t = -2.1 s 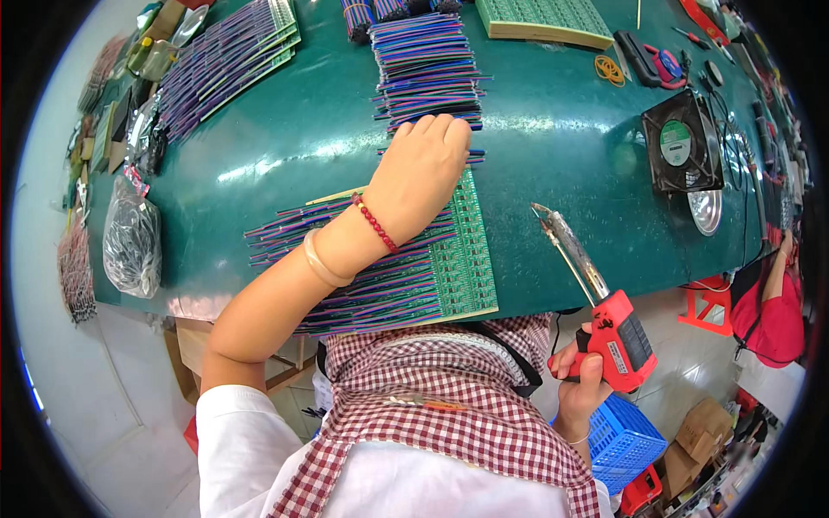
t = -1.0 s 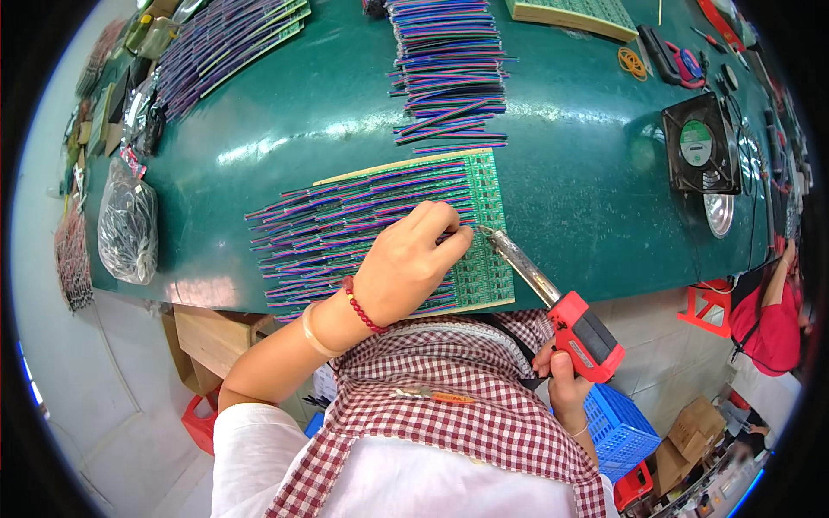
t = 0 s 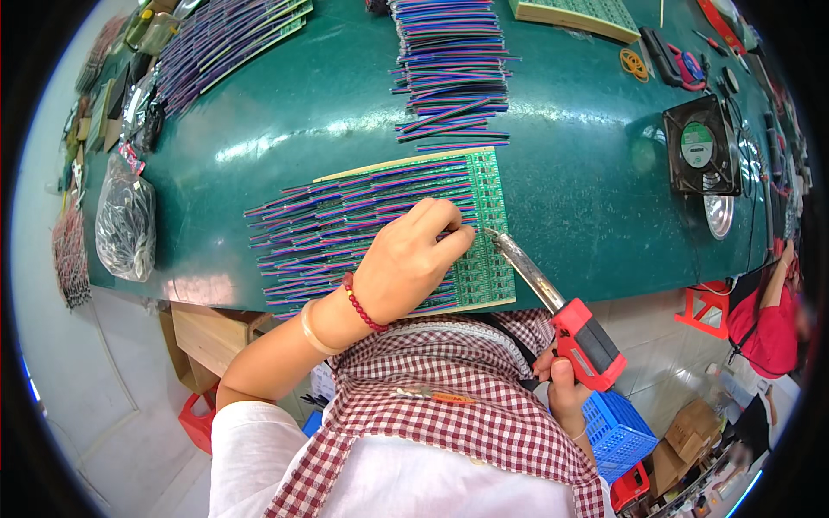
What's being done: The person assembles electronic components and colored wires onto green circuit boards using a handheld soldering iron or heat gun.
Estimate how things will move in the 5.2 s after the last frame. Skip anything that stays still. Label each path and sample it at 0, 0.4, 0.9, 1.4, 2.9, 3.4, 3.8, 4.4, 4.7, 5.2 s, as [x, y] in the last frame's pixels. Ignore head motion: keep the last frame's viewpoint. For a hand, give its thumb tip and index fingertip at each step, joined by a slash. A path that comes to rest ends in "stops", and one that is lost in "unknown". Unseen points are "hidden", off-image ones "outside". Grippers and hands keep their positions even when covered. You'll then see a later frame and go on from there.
multicolored ribbon wire: [462, 146] [462, 146] [462, 146] [462, 146] [466, 234] stops

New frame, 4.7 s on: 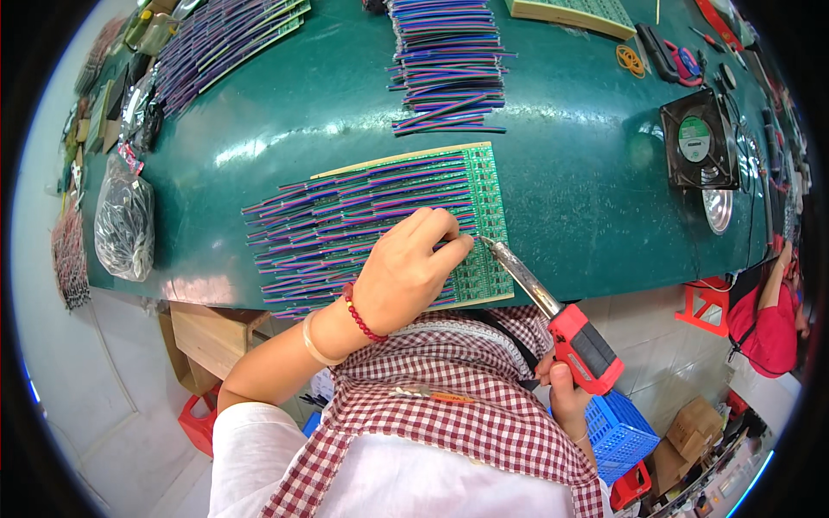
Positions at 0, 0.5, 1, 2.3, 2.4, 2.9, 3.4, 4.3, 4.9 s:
red soldering gun: [569, 329] [571, 331] [570, 329] [616, 321] [600, 309] [591, 295] [630, 303] [620, 314] [596, 328]
multicolored ribbon wire: [461, 129] [461, 129] [461, 129] [489, 131] [484, 136] [479, 139] [486, 137] [456, 248] [472, 250]
left hand: [447, 255]/[468, 243] [447, 255]/[469, 243] [446, 253]/[467, 242] [476, 128]/[471, 122] [469, 132]/[468, 124] [460, 151]/[463, 138] [472, 140]/[464, 133] [445, 260]/[450, 248] [457, 263]/[463, 254]
right hand: [547, 366]/[544, 364] [547, 367]/[547, 364] [549, 365]/[548, 364] [594, 353]/[591, 344] [573, 345]/[577, 335] [569, 329]/[572, 319] [611, 341]/[599, 309] [608, 348]/[590, 322] [584, 369]/[571, 338]

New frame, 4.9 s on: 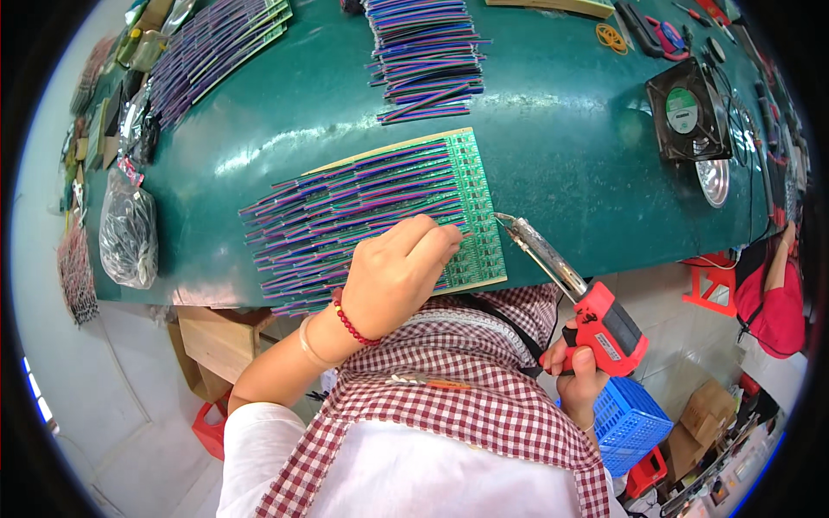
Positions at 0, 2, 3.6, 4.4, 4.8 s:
red soldering gun: [595, 308] [579, 318] [583, 318] [607, 313] [617, 311]
multicolored ribbon wire: hidden [431, 117] [431, 117] [456, 108] [473, 126]
left hand: [447, 248]/[453, 239] [439, 250]/[462, 237] [444, 252]/[462, 239] [448, 104]/[447, 101] [463, 131]/[461, 125]
right hand: [585, 351]/[571, 320] [556, 357]/[552, 355] [562, 359]/[555, 354] [587, 349]/[581, 329] [597, 347]/[593, 314]

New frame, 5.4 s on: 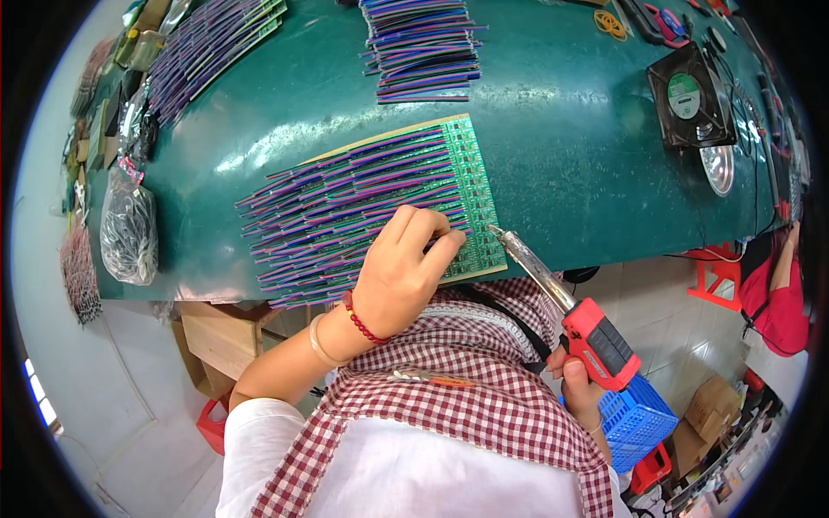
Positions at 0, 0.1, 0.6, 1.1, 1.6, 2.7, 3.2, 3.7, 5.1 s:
red soldering gun: [584, 324] [584, 324] [571, 319] [573, 322] [577, 322] [572, 326] [590, 323] [617, 322] [580, 327]
multicolored ribbon wire: [424, 100] [424, 100] [424, 100] [424, 100] [424, 100] [424, 100] [424, 100] [455, 103] [459, 239]
left hand: [444, 252]/[458, 235] [441, 250]/[459, 235] [438, 251]/[460, 237] [438, 250]/[460, 236] [440, 248]/[460, 236] [442, 251]/[462, 238] [443, 253]/[464, 240] [445, 97]/[445, 93] [444, 263]/[465, 245]
right hand: [562, 361]/[556, 357] [560, 360]/[555, 358] [548, 358]/[547, 352] [551, 358]/[549, 357] [554, 359]/[551, 358] [552, 362]/[550, 363] [570, 360]/[561, 349] [595, 360]/[593, 324] [557, 364]/[553, 362]

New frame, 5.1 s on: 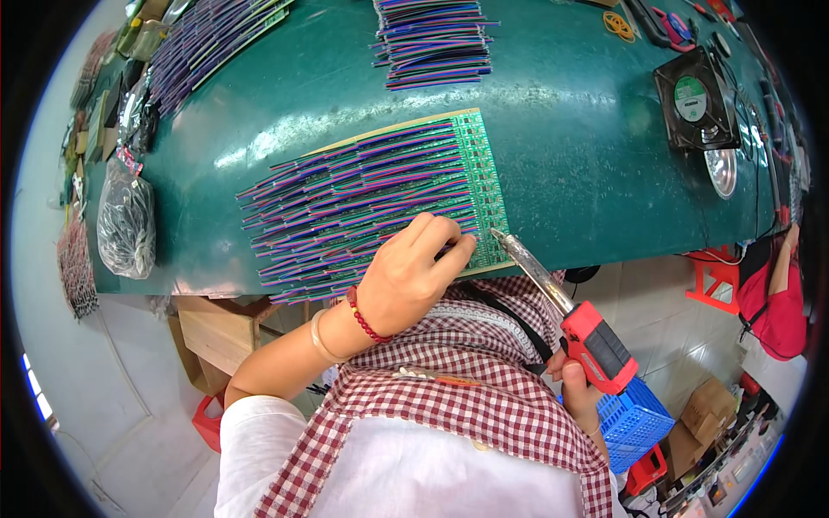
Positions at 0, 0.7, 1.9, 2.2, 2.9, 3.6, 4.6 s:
red soldering gun: [583, 326] [592, 328] [583, 334] [577, 333] [589, 332] [573, 304] [638, 309]
left hand: [447, 259]/[470, 241] [448, 260]/[470, 241] [449, 261]/[470, 243] [449, 263]/[470, 245] [451, 266]/[471, 245] [433, 97]/[438, 83] [445, 92]/[453, 87]
right hand: [559, 363]/[555, 361] [565, 365]/[557, 364] [558, 370]/[556, 365] [555, 369]/[554, 363] [563, 368]/[558, 363] [556, 344]/[566, 333] [610, 347]/[602, 314]

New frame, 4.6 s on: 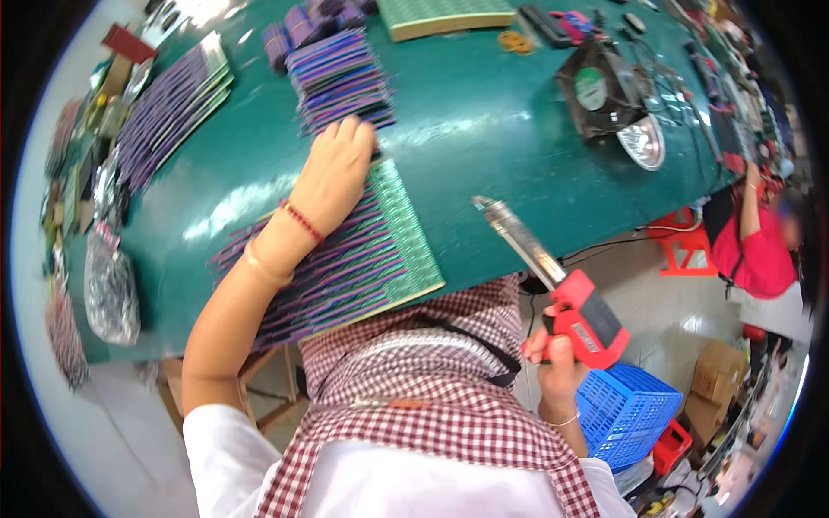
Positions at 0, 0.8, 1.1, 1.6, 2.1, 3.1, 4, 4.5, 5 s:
red soldering gun: [575, 298] [568, 299] [562, 304] [531, 333] [524, 335] [528, 337] stops
multicolored ribbon wire: [376, 148] [399, 258] [399, 259] [393, 263] stops
left hand: [361, 151]/[366, 146] [391, 260]/[386, 252] [388, 256]/[385, 250] [392, 300]/[403, 287] stops
right hand: [554, 339]/[543, 312] [557, 339]/[545, 309] [550, 342]/[541, 313] [519, 371]/[515, 364] [507, 373]/[508, 369] [513, 374]/[511, 376] [511, 378]/[512, 374] [512, 374]/[511, 373] [518, 380]/[518, 352]

